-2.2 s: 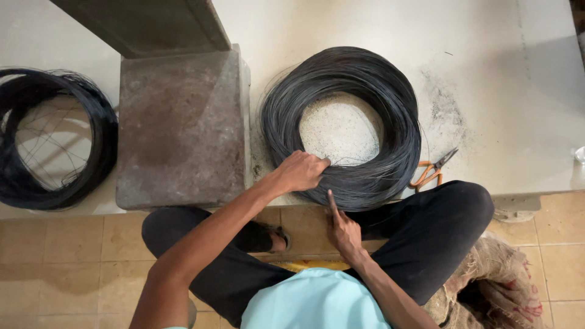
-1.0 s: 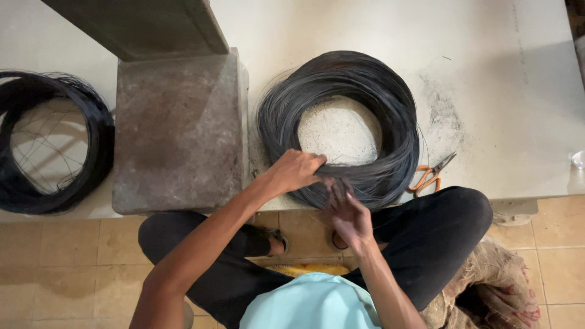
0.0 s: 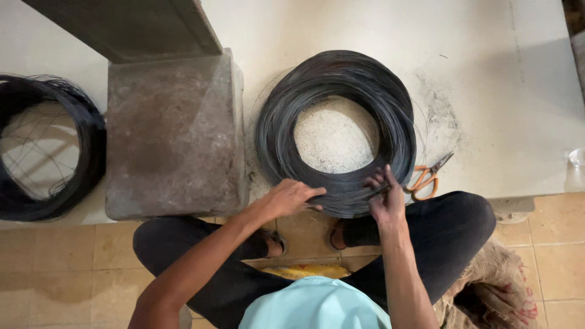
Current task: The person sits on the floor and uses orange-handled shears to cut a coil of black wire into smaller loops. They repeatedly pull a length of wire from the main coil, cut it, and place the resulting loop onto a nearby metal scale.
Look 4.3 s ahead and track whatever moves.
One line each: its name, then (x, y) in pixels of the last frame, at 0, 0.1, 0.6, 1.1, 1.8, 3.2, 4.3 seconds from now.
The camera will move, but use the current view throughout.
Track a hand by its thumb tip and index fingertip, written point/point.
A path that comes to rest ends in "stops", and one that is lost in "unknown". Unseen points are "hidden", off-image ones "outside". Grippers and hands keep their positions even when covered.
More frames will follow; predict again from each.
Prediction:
thin loop bundle of black wire: hidden hidden (336, 143) (337, 142) (340, 142) (322, 111) (204, 137)
left hand: (319, 204)/(330, 188) (309, 198)/(321, 188) (304, 171)/(263, 152) (308, 167)/(253, 144) (278, 160)/(279, 159) (254, 162)/(246, 156) (140, 175)/(143, 170)
right hand: (386, 165)/(382, 168) (388, 165)/(382, 170) (389, 166)/(386, 174) (390, 170)/(387, 173) (389, 161)/(386, 169) (401, 158)/(425, 152) (270, 156)/(285, 137)

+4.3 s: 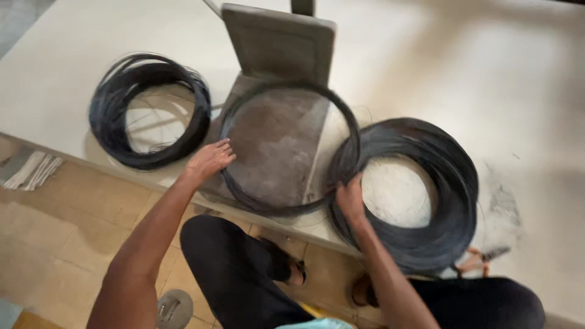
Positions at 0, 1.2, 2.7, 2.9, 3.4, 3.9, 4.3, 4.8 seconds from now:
thin loop bundle of black wire: (291, 148) (263, 154) (331, 173) (385, 178) (413, 199) (408, 190) (275, 137) (265, 141)
left hand: (226, 159)/(230, 157) (264, 211)/(271, 197) (258, 167)/(252, 160) (314, 166)/(308, 150) (343, 180)/(330, 173) (329, 161)/(322, 165) (225, 121)/(210, 121) (308, 172)/(302, 166)
right hand: (340, 182)/(356, 172) (334, 200)/(344, 195) (396, 194)/(397, 200) (455, 213)/(463, 219) (486, 234)/(485, 237) (484, 230)/(482, 233) (339, 166)/(338, 171) (305, 165)/(317, 165)

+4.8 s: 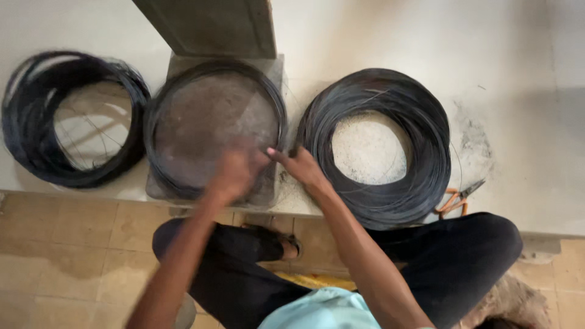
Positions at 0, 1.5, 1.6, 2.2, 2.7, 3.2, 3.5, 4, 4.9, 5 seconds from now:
orange-handled shears: (458, 197) (458, 197) (458, 197) (458, 197) (478, 194) (522, 209) (457, 186) (410, 246) (400, 247) (412, 253)
left hand: (269, 155)/(263, 148) (351, 199)/(350, 188) (367, 201)/(362, 194) (387, 236)/(392, 234) (397, 216)/(414, 205) (417, 212)/(425, 205) (400, 218)/(394, 208) (361, 204)/(379, 193) (358, 192)/(367, 187) (367, 207)/(381, 199)
right hand: (263, 149)/(279, 143) (446, 164)/(443, 168) (464, 177)/(462, 183) (480, 208)/(450, 209) (451, 198)/(451, 209) (484, 206)/(479, 216) (424, 188)/(431, 186) (418, 243)/(399, 238) (402, 233)/(397, 256) (419, 246)/(405, 262)

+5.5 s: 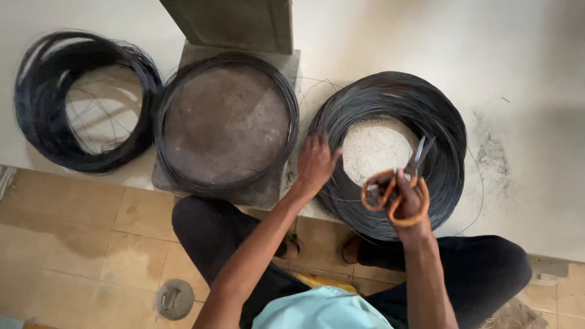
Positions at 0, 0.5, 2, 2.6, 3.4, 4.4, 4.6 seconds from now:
orange-handled shears: (403, 185) (368, 145) (342, 121) (358, 142) (358, 144) (423, 194) (407, 197)
left hand: (344, 147)/(326, 136) (327, 138)/(330, 132) (324, 103)/(331, 104) (295, 74)/(297, 67) (187, 92)/(162, 87) (311, 228)/(315, 222) (324, 233)/(326, 224)
right hand: (394, 169)/(383, 176) (349, 138)/(358, 141) (326, 113)/(329, 136) (342, 131)/(346, 144) (348, 148)/(356, 151) (400, 197)/(408, 187) (383, 211)/(392, 200)

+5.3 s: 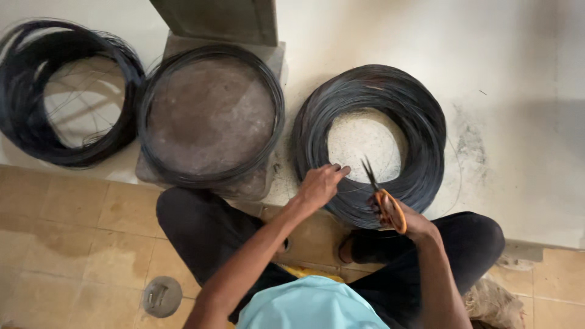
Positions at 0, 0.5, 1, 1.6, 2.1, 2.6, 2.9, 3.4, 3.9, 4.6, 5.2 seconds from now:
orange-handled shears: (381, 198) (363, 183) (362, 182) (369, 160) stops
left hand: (334, 182)/(347, 173) (330, 164)/(343, 159) (329, 166)/(346, 161) (329, 136)/(332, 135) (291, 80)/(287, 71) (279, 86)/(266, 57) (301, 202)/(312, 192) (288, 209)/(300, 199) (298, 203)/(297, 200) (297, 198)/(305, 194) (322, 188)/(329, 185)
right hand: (383, 195)/(377, 208) (347, 181)/(353, 209) (344, 184)/(345, 208) (358, 165)/(372, 163) (299, 166)/(302, 160) (304, 180)/(307, 176) (317, 205)/(316, 198) (355, 202)/(353, 196) (365, 176)/(388, 163) (439, 145)/(439, 136) (391, 165)/(393, 163)

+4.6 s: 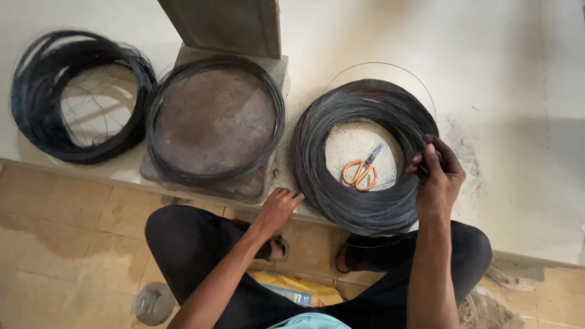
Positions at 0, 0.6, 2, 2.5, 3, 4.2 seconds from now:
orange-handled shears: (363, 169) (363, 169) (323, 214) (320, 212) (317, 213) (352, 204)
left hand: (294, 200)/(303, 197) (318, 188)/(325, 186) (300, 199)/(306, 186) (302, 199)/(309, 192) (305, 206)/(309, 192) (285, 120)/(279, 113)
right hand: (429, 146)/(428, 138) (388, 173)/(389, 171) (310, 207)/(317, 218) (310, 214)/(310, 222) (296, 214)/(305, 224) (331, 210)/(339, 215)

